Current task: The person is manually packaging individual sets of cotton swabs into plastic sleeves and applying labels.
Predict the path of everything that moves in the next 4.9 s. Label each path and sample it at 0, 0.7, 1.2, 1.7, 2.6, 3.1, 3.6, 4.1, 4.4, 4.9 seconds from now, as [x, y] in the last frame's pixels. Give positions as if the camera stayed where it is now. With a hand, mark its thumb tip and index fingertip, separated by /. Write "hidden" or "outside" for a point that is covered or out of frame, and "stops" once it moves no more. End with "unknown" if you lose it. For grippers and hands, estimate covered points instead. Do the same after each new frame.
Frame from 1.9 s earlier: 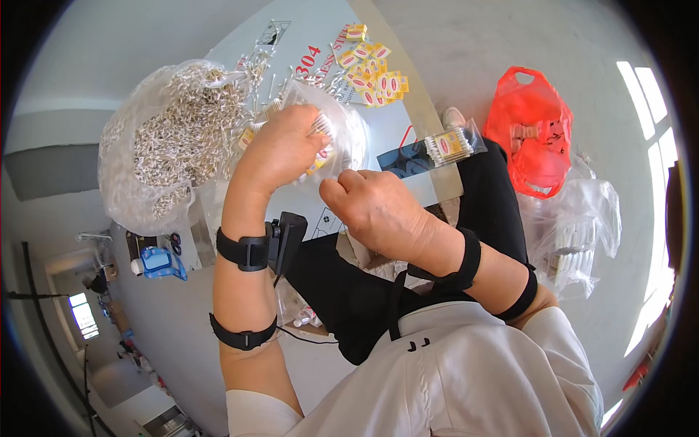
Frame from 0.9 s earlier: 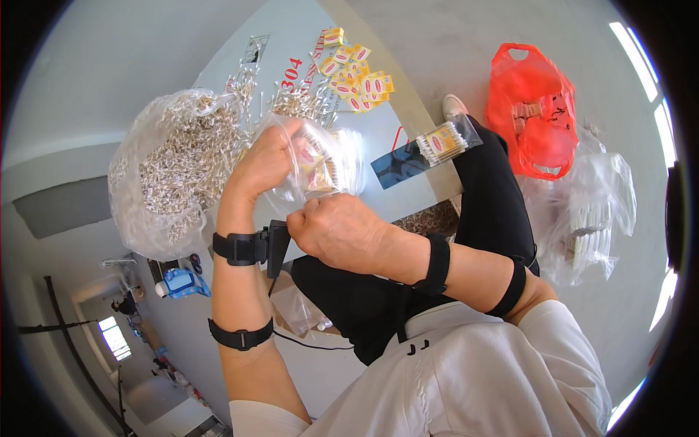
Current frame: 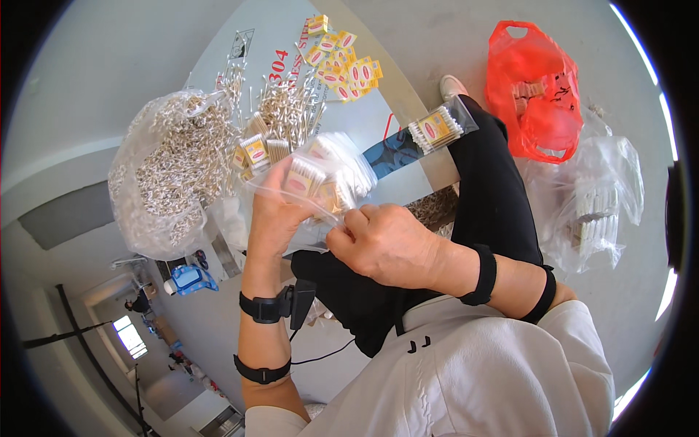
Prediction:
stacked bunch of swab packs: [305, 177] [311, 171] [311, 184] [315, 188] [323, 197] [321, 196] [321, 193] [323, 194] [320, 188] [312, 168]
left hand: [316, 197]/[300, 154] [310, 190]/[300, 151] [310, 211]/[302, 179] [333, 222]/[314, 188] [301, 210]/[299, 171] [309, 181]/[304, 178] [324, 222]/[320, 174] [335, 220]/[327, 173] [332, 216]/[320, 175] [317, 187]/[300, 145]
right hand: [354, 251]/[353, 239] [353, 254]/[355, 243] [339, 261]/[328, 244] [334, 261]/[329, 251] [330, 265]/[329, 254] [328, 268]/[329, 258] [327, 271]/[317, 253] [325, 273]/[317, 255] [318, 275]/[314, 260] [320, 279]/[321, 266]

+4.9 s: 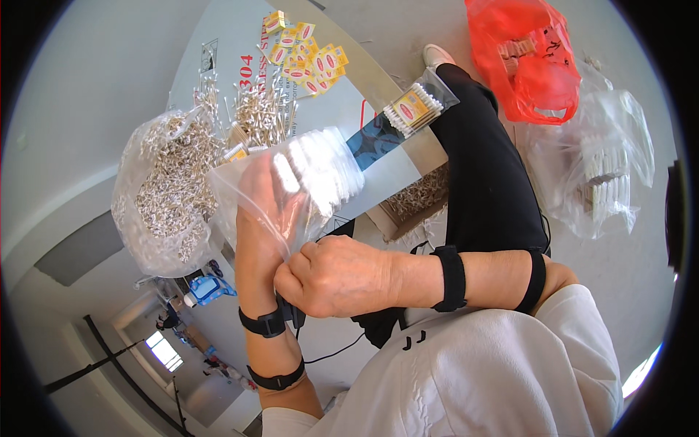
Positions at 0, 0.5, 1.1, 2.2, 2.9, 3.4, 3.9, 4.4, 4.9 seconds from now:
clear zip bag holding swab packs: [295, 184] [292, 187] [294, 183] [294, 177] [311, 180] [326, 170] [330, 171] [324, 171] [324, 174]
stacked bunch of swab packs: [286, 175] [284, 170] [283, 164] [287, 166] [293, 163] [304, 153] [310, 152] [302, 155] [301, 156]
yellow-label cotton swab pack: hidden hidden hidden hidden [260, 155] [280, 173] [279, 180] [279, 180] [287, 175]
yellow-label cotton swab pack: [236, 159] [236, 159] [236, 159] [236, 159] [236, 159] [236, 159] [239, 159] [277, 191] [304, 201]
left hand: [295, 193]/[269, 155] [286, 195]/[275, 179] [304, 216]/[295, 177] [284, 208]/[276, 189] [275, 162]/[264, 165] [305, 173]/[294, 178] [261, 150]/[248, 156] [288, 171]/[290, 181] [300, 168]/[285, 166]
right hand: [307, 286]/[304, 275] [310, 291]/[308, 280] [306, 288]/[306, 278] [292, 284]/[292, 272] [383, 221]/[359, 217] [385, 207]/[369, 205] [385, 206]/[374, 205] [383, 209]/[367, 208] [385, 212]/[368, 213]

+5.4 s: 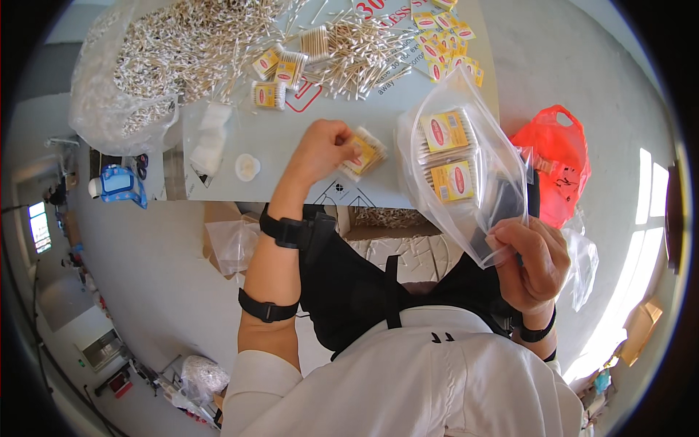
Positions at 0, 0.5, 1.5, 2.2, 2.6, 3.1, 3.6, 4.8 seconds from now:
clear zip bag holding swab packs: [459, 166] [457, 166] [452, 163] [457, 170] [445, 167] stops
yellow-label cotton swab pack: [365, 147] [378, 157] [330, 159] [506, 168] [494, 160] [475, 180] [486, 194] [480, 192]
yellow-label cotton swab pack: [357, 165] [371, 168] [321, 166] [479, 186] [463, 182] [446, 198] hidden hidden
left hand: [358, 148]/[351, 143] [366, 165]/[386, 139] [313, 173]/[305, 152] [456, 177]/[443, 141] [435, 170]/[435, 122] [410, 185]/[419, 148] [423, 136]/[429, 120] [318, 104]/[312, 104]
right hand: [497, 237]/[504, 230] [494, 241]/[499, 235] [483, 251]/[490, 236] [453, 264]/[460, 245] [433, 271]/[437, 261] [431, 273]/[440, 264] [430, 275]/[443, 269] [445, 276]/[454, 257]

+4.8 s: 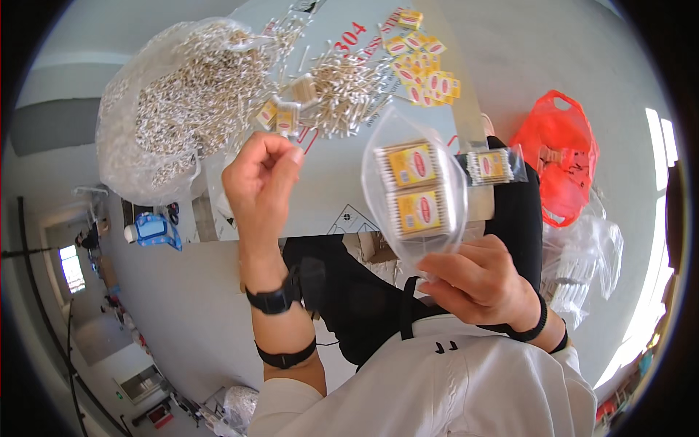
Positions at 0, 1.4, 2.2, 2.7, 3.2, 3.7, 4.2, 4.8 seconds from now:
yellow-label cotton swab pack: [275, 146] [275, 146] [275, 146] [275, 146] [275, 146] [309, 159] [343, 173] [346, 171]
yellow-label cotton swab pack: [287, 118] [287, 120] [299, 178] [306, 171] [357, 201] [359, 204] [356, 189] [341, 181]
left hand: [300, 156]/[294, 156] [302, 130]/[282, 123] [318, 183]/[301, 165] [291, 171]/[301, 157] [354, 205]/[349, 190] [350, 192]/[354, 170] [353, 205]/[344, 191] [344, 182]/[345, 161]
right hand: [426, 287]/[427, 268] [459, 281]/[456, 261] [458, 274]/[459, 267] [459, 270]/[457, 264] stops

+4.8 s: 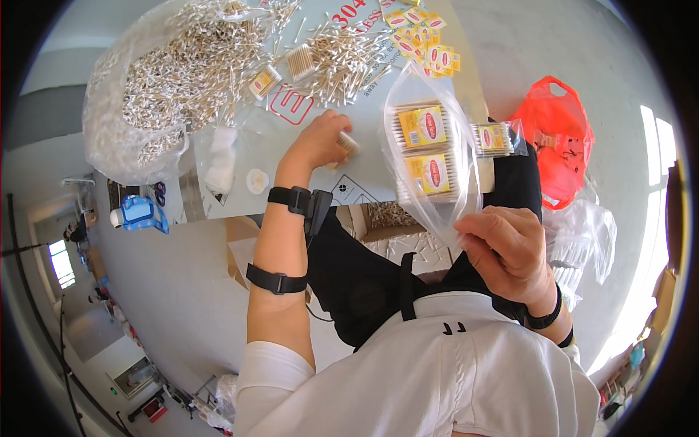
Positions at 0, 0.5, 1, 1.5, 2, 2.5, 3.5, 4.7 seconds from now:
clear zip bag holding swab packs: [430, 153] [435, 153] [428, 152] [434, 146] [432, 161] [430, 158] [414, 154] [438, 164]
yellow-label cotton swab pack: [347, 140] [345, 159] [335, 159] [432, 142] [423, 162] [432, 153] [423, 179] [436, 182]
yellow-label cotton swab pack: [342, 150] [349, 167] [334, 167] [406, 153] [424, 185] [429, 176] hidden hidden
left hand: [345, 152]/[346, 130] [329, 153]/[327, 138] [328, 169]/[324, 156] [439, 171]/[417, 124] [411, 177]/[410, 133] [414, 164]/[416, 114] [294, 80]/[292, 75] [270, 94]/[269, 82]
right hand: [470, 237]/[468, 229] [469, 235]/[466, 226] [464, 235]/[461, 219] [462, 227]/[468, 211] [458, 232]/[464, 218] [448, 223]/[444, 201] [455, 229]/[446, 204] [463, 223]/[459, 207]

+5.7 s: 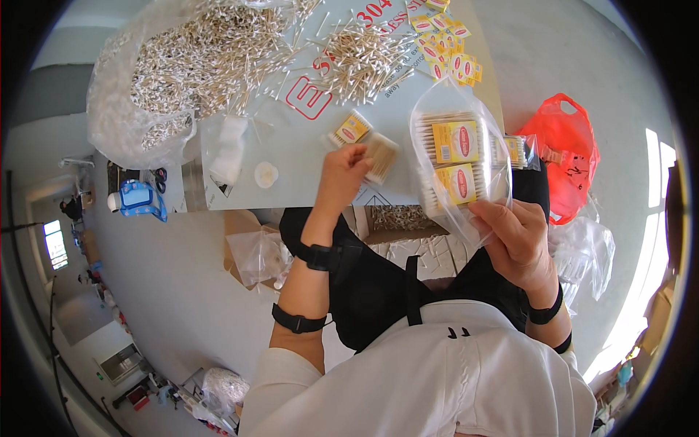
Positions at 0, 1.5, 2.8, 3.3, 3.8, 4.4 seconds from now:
yellow-label cotton swab pack: [352, 129] [352, 132] [348, 129] [348, 129] [380, 154] [381, 162]
yellow-label cotton swab pack: [379, 156] [379, 175] [379, 175] [379, 175] [379, 175] [378, 187]
left hand: [366, 160]/[364, 145] [333, 129]/[332, 121] [342, 186]/[338, 168] [338, 133]/[323, 119] [380, 161]/[378, 148] [389, 172]/[381, 154]

